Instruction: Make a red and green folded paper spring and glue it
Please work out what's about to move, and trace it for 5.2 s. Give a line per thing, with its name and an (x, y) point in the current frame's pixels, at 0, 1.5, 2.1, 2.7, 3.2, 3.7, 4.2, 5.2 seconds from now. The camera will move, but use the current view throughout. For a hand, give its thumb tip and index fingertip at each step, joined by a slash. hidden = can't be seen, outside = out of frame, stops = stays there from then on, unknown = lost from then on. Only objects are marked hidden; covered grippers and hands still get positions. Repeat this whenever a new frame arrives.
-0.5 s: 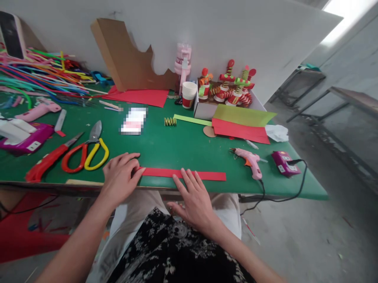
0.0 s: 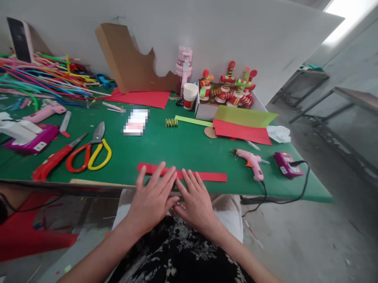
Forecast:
red paper strip: (182, 174) (184, 175) (184, 175) (182, 176) (182, 170) (199, 192) (193, 197) (154, 195)
left hand: (174, 192)/(179, 175) (173, 199)/(172, 175) (145, 189)/(148, 169) (142, 192)/(147, 169) (141, 188)/(146, 176) (153, 238)/(155, 225) (160, 235)/(157, 243) (115, 242)/(120, 244)
right hand: (171, 202)/(173, 176) (172, 199)/(174, 176) (215, 187)/(219, 169) (159, 206)/(171, 173) (222, 196)/(218, 178) (176, 204)/(171, 205) (186, 202)/(179, 202) (239, 192)/(221, 197)

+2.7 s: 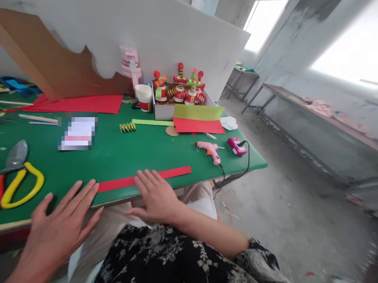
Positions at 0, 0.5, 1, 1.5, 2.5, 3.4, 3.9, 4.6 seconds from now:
red paper strip: (148, 178) (146, 172) (165, 188) (159, 195) (115, 207) (143, 220) (127, 240) (143, 174)
left hand: (98, 209)/(98, 181) (96, 205)/(101, 190) (117, 252)/(121, 239) (127, 245)/(127, 255) (62, 278)/(74, 279) (94, 280)/outside unknown
right hand: (122, 216)/(134, 178) (184, 185)/(182, 170) (140, 208)/(137, 211) (149, 202)/(146, 205) (196, 176)/(185, 186) (164, 199)/(162, 205) (181, 190)/(181, 190) (191, 155)/(194, 149)

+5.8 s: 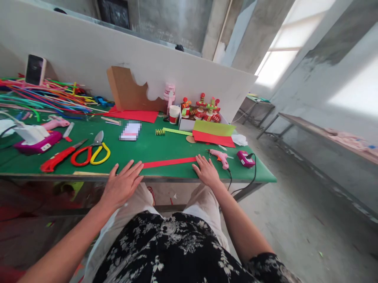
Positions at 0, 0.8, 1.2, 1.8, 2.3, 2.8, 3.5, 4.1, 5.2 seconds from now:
red paper strip: (169, 163) (161, 148) (168, 150) (161, 160) (170, 163) (184, 163) (194, 155) (191, 162) (191, 162)
green paper strip: (178, 131) (178, 131) (178, 131) (184, 133) (161, 133) (166, 157) (146, 158) (146, 154) (144, 166)
pink hot glue gun with orange trigger: (221, 157) (221, 157) (221, 157) (221, 157) (221, 157) (221, 157) (221, 157) (220, 154) (196, 138)
left hand: (141, 175)/(146, 164) (145, 156)/(144, 157) (155, 161)/(155, 161) (178, 132)/(175, 131) (157, 129)/(152, 129) (174, 142)/(176, 137) (172, 134)/(170, 136) (169, 133)/(166, 134) (173, 137)/(172, 139)
right hand: (193, 164)/(195, 156) (183, 152)/(178, 155) (172, 135)/(168, 138) (182, 138)/(179, 135) (180, 132)/(180, 133) (171, 131)/(170, 137) (175, 131)/(178, 137) (210, 145)/(211, 147) (188, 136)/(187, 140)

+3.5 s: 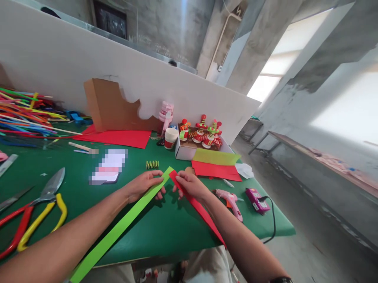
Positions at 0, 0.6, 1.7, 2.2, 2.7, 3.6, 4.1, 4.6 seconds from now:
red paper strip: (197, 206) (191, 212) stops
green paper strip: (125, 222) (127, 215) (121, 238) (118, 238) stops
pink hot glue gun with orange trigger: (230, 200) (226, 196) (198, 178) (189, 180) stops
left hand: (168, 180)/(164, 179) (164, 176)/(159, 175) (169, 185)/(167, 183) (169, 186)/(167, 186) stops
right hand: (172, 176)/(176, 182) (217, 191)/(219, 194) (192, 190)/(189, 189) (184, 192)/(183, 189) (183, 192)/(180, 187) (183, 191)/(181, 186) (184, 191)/(181, 187) (184, 191)/(182, 189)

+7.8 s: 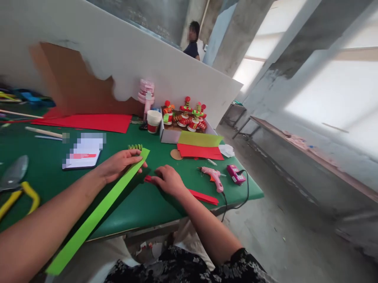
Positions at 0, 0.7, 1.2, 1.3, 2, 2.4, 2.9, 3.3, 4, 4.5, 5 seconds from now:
red paper strip: (188, 192) (188, 199) (176, 181) (177, 183) (177, 182) (181, 185) (181, 186) (181, 186) (181, 187) (181, 184) (169, 150)
green paper strip: (104, 206) (103, 206) (111, 208) (116, 204) (108, 214) (104, 215) (105, 215) (105, 216) (111, 220) (110, 220) (134, 195)
left hand: (145, 158)/(142, 157) (148, 159)/(143, 159) (154, 164)/(149, 164) (155, 165)/(151, 165) (156, 164)/(150, 166) (156, 165)/(153, 167) (156, 165)/(154, 166) (156, 165)/(155, 167) (157, 165)/(155, 167) (154, 162)/(148, 168) (142, 146)/(138, 151)
right hand: (149, 178)/(152, 177) (151, 183)/(153, 182) (161, 164)/(163, 164) (161, 164)/(163, 164) (157, 162)/(162, 164) (154, 163)/(161, 166) (154, 161)/(160, 165) (154, 161)/(160, 165) (154, 162)/(157, 164) (150, 163)/(154, 161) (139, 146)/(139, 152)

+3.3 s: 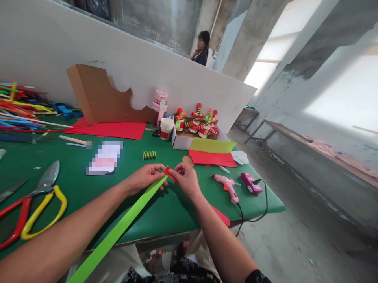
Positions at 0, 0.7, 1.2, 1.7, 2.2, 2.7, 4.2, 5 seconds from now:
red paper strip: (195, 196) (195, 197) (195, 194) (182, 158) (182, 157) (181, 156) (184, 160) (187, 161)
green paper strip: (123, 224) (128, 228) (127, 228) (149, 203) (159, 199) (159, 201) (148, 205) (147, 207)
left hand: (171, 174)/(169, 175) (171, 174)/(169, 175) (168, 170)/(162, 176) (157, 154)/(154, 159) (160, 155)/(157, 163) (160, 155)/(154, 161) (164, 160)/(160, 161) (163, 161)/(160, 162)
right hand: (168, 170)/(174, 173) (168, 170)/(170, 172) (165, 171)/(168, 169) (154, 154)/(154, 159) (160, 155)/(157, 159) (157, 157)/(156, 159) (158, 156)/(159, 160) (158, 156)/(160, 161)

